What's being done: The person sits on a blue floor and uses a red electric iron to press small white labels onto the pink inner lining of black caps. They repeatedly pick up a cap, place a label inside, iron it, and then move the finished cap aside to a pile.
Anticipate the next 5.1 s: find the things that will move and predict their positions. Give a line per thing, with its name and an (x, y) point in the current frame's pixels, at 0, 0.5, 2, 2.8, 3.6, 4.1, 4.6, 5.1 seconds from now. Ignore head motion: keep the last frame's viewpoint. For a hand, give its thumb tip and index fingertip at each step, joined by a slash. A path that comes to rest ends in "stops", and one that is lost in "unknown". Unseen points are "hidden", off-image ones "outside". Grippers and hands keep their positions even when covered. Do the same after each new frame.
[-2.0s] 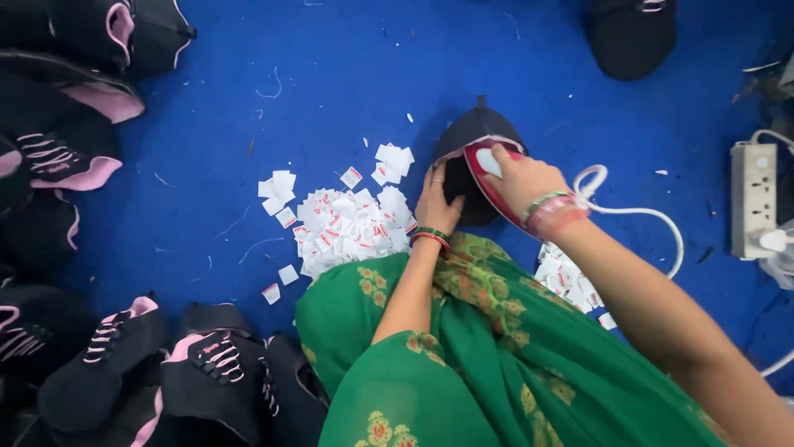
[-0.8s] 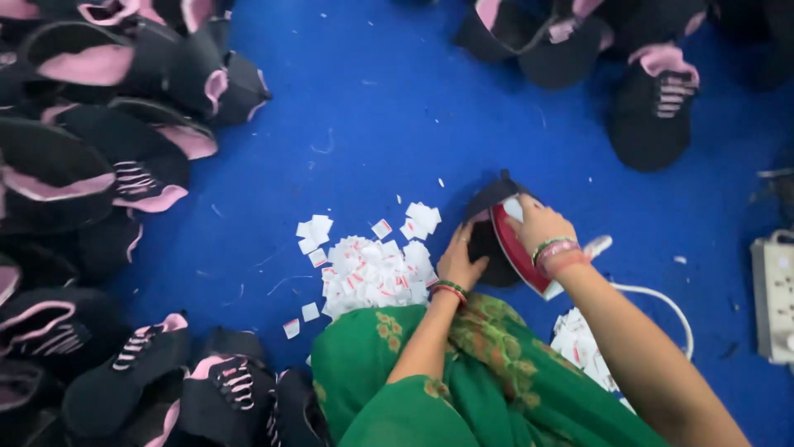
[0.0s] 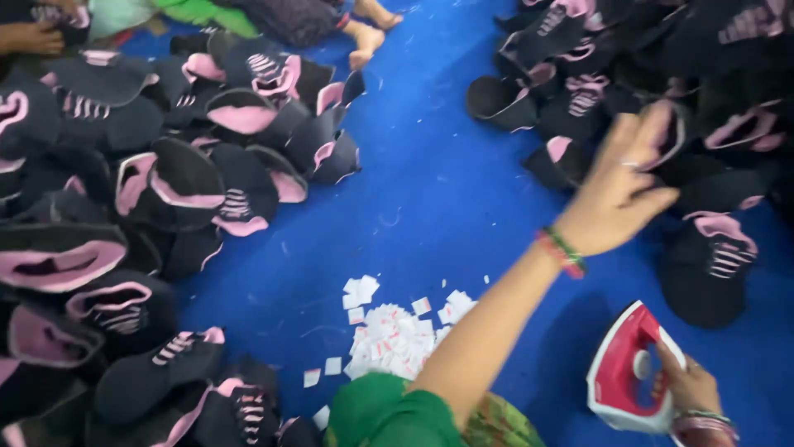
red and white electric iron: (630, 370) (640, 360) (660, 362) stops
black cap with pink lining: hidden hidden (554, 300) (528, 331) (537, 335) (538, 337) (542, 338) (539, 329)
small white label: hidden hidden hidden hidden (431, 300) (464, 311) (502, 323) (507, 313)
left hand: (663, 194)/(656, 128) (272, 231)/(226, 180) (535, 336)/(540, 321) (444, 267)/(458, 260) (428, 297)/(430, 292) (433, 297)/(424, 298) (494, 320)/(496, 320) (499, 312)/(499, 310)
right hand: (660, 346)/(658, 359) (692, 362)/(662, 369) (550, 350)/(530, 334) (549, 349)/(546, 339) (555, 371)/(585, 359) (540, 371)/(544, 333) (542, 374)/(541, 347) (556, 365)/(555, 349)

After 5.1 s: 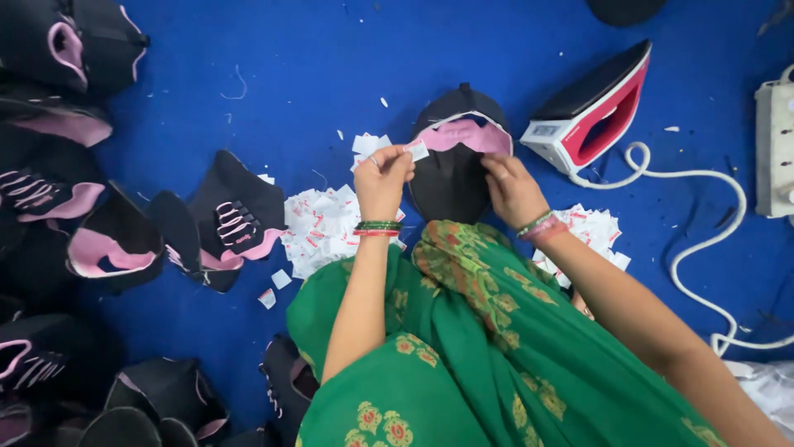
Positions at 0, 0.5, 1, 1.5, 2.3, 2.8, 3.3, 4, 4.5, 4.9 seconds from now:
small white label: (418, 151) (447, 147) hidden hidden hidden hidden hidden hidden hidden hidden
small white label: hidden hidden hidden hidden hidden (599, 251) (529, 206) (457, 141) stops
left hand: (408, 155)/(409, 151) (437, 148)/(434, 142) (372, 189)/(370, 182) (366, 158)/(360, 145) (468, 185)/(472, 172) (500, 203)/(507, 192) (522, 216)/(525, 203) (447, 138)/(445, 135) (449, 163)/(450, 141) (451, 167)/(454, 142)
right hand: (488, 181)/(483, 166) (487, 176)/(470, 146) (582, 221)/(578, 211) (583, 222)/(576, 212) (564, 263)/(575, 247) (596, 251)/(595, 251) (530, 215)/(531, 195) (491, 172)/(470, 142) (490, 173)/(466, 143) (494, 166)/(470, 135)

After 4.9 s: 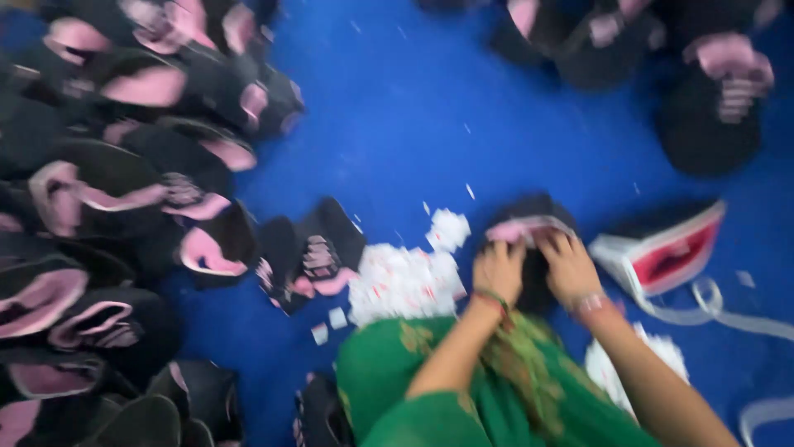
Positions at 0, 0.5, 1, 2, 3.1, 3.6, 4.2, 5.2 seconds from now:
red and white electric iron: (664, 248) (664, 248) (662, 234) (575, 284) (575, 292) (568, 291) (573, 293) (584, 293)
black cap with pink lining: (528, 246) (527, 239) (527, 240) (531, 244) (527, 252) (527, 252) (526, 251) (509, 246)
left hand: (513, 258)/(520, 236) (510, 256)/(521, 232) (509, 256)/(521, 232) (511, 260)/(521, 232) (465, 270)/(469, 264) (475, 263)/(482, 258) (490, 268)/(495, 239) (469, 243)/(479, 218)
right hand: (555, 266)/(537, 234) (555, 258)/(539, 230) (671, 245)/(698, 246) (549, 271)/(569, 245) (549, 282)/(561, 252) (538, 287)/(547, 256) (546, 269)/(565, 247) (556, 258)/(570, 236)

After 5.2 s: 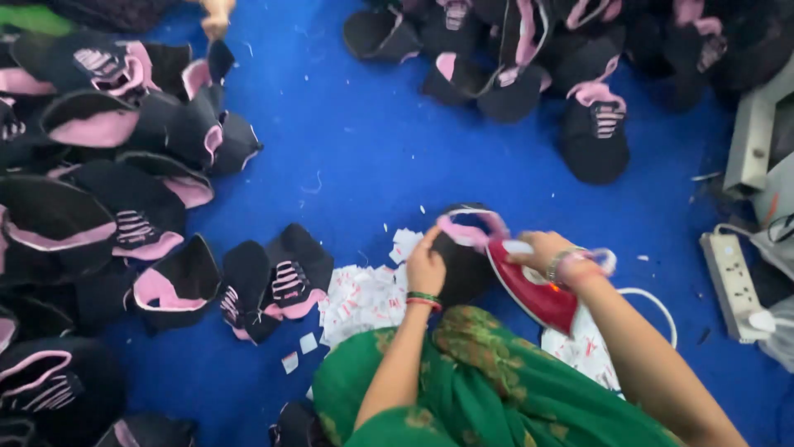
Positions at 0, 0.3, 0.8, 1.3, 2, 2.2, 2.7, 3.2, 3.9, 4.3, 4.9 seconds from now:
red and white electric iron: (536, 283) (566, 286) (580, 235) (566, 233) stops
black cap with pink lining: (466, 251) (426, 263) hidden hidden hidden hidden hidden hidden hidden hidden hidden
black cap with pink lining: (246, 289) (246, 289) (246, 289) (204, 252) (468, 251) (473, 256) (472, 263) (473, 258) (473, 267) (477, 263) (475, 260)
small white label: hidden hidden hidden hidden hidden hidden (412, 242) (427, 255) (475, 251) (476, 249) (475, 244)
left hand: (430, 252)/(437, 228) (437, 213)/(427, 206) (386, 210)/(389, 198) (129, 290)/(141, 274) (426, 271)/(420, 258) (371, 260)/(373, 255) (412, 253)/(410, 242) (416, 256)/(415, 255) (469, 254)/(462, 253) (466, 273)/(471, 254) (463, 272)/(469, 249)
right hand: (508, 255)/(515, 236) (549, 254)/(562, 262) (617, 216)/(594, 217) (602, 231)/(595, 225) (484, 278)/(486, 277) (493, 293)/(511, 295) (471, 303)/(463, 261) (468, 303)/(466, 265) (496, 283)/(480, 254) (496, 279)/(479, 252) (601, 246)/(615, 234)

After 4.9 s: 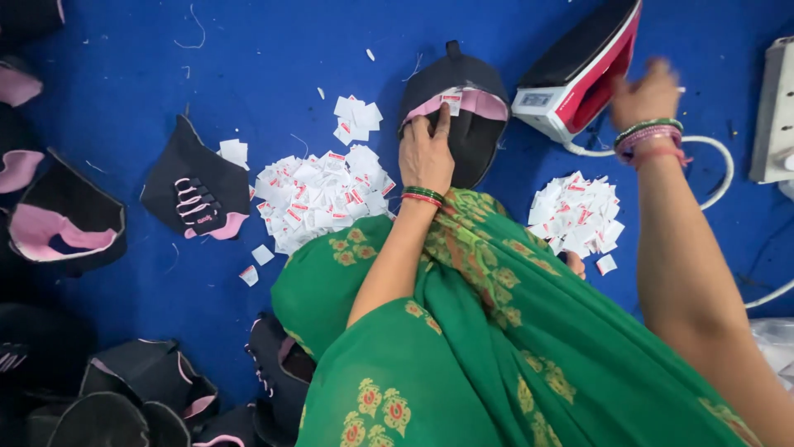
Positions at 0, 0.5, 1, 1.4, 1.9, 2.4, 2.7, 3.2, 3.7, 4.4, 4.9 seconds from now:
red and white electric iron: (581, 75) (561, 149) (494, 140) (501, 157) (491, 146) (499, 145) (494, 154) (506, 168) (489, 141) (482, 144) (543, 191)
black cap with pink lining: (455, 118) (453, 116) (452, 117) (449, 124) (457, 128) (459, 126) (454, 123) (458, 123) (457, 119) (460, 121) (474, 127)
left hand: (438, 137)/(447, 104) (442, 134)/(447, 102) (442, 135)/(444, 102) (432, 159)/(437, 142) (429, 155)/(431, 133) (427, 157)/(427, 125) (431, 158)/(421, 112) (418, 154)/(420, 110) (425, 158)/(429, 115) (429, 157)/(427, 113) (436, 155)/(451, 113)
right hand: (624, 80)/(647, 61) (560, 135)/(568, 85) (467, 132)/(481, 95) (481, 148)/(489, 97) (469, 134)/(479, 107) (475, 135)/(487, 99) (475, 148)/(473, 107) (489, 173)/(487, 132) (462, 127)/(479, 89) (457, 140)/(472, 101) (516, 172)/(526, 135)

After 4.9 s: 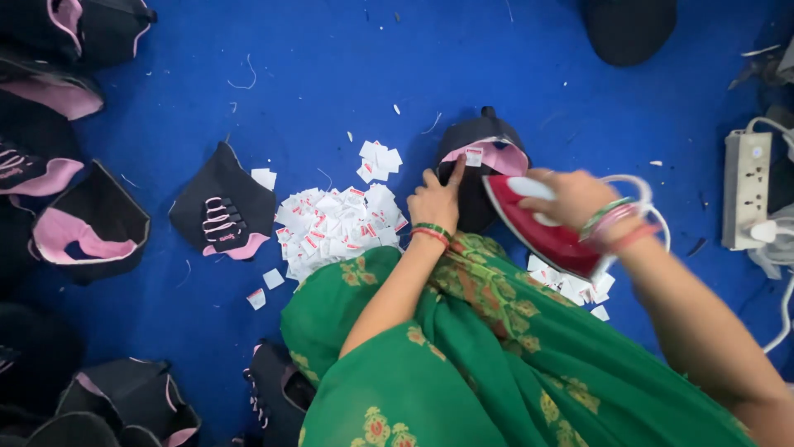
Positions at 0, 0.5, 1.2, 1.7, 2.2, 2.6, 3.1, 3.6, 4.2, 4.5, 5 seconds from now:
red and white electric iron: (546, 223) (597, 112) (600, 136) stops
black cap with pink lining: (481, 169) (480, 158) (481, 157) (464, 143) (448, 220) hidden hidden hidden hidden hidden hidden
black cap with pink lining: (222, 206) (222, 206) (222, 206) (222, 206) (222, 206) (205, 203) (449, 184) (459, 160) (459, 164) stops
small white label: (473, 156) (473, 156) (473, 156) (457, 131) (434, 201) hidden hidden hidden hidden hidden hidden
left hand: (447, 192)/(462, 155) (482, 162)/(479, 149) (443, 179)/(451, 171) (429, 152)/(418, 137) (299, 184)/(284, 160) (246, 194)/(164, 183) (428, 158)/(423, 136) (456, 201)/(426, 154) (348, 180)/(354, 165) (350, 195)/(336, 191) (408, 169)/(412, 165)
right hand: (522, 205)/(529, 175) (629, 78)/(623, 89) (481, 178)/(482, 141) (499, 193)/(529, 158) (482, 185)/(488, 192) outside (457, 170)/(450, 158) (491, 189)/(510, 198) (473, 192)/(461, 153) (474, 190)/(463, 149) (477, 186)/(468, 159)

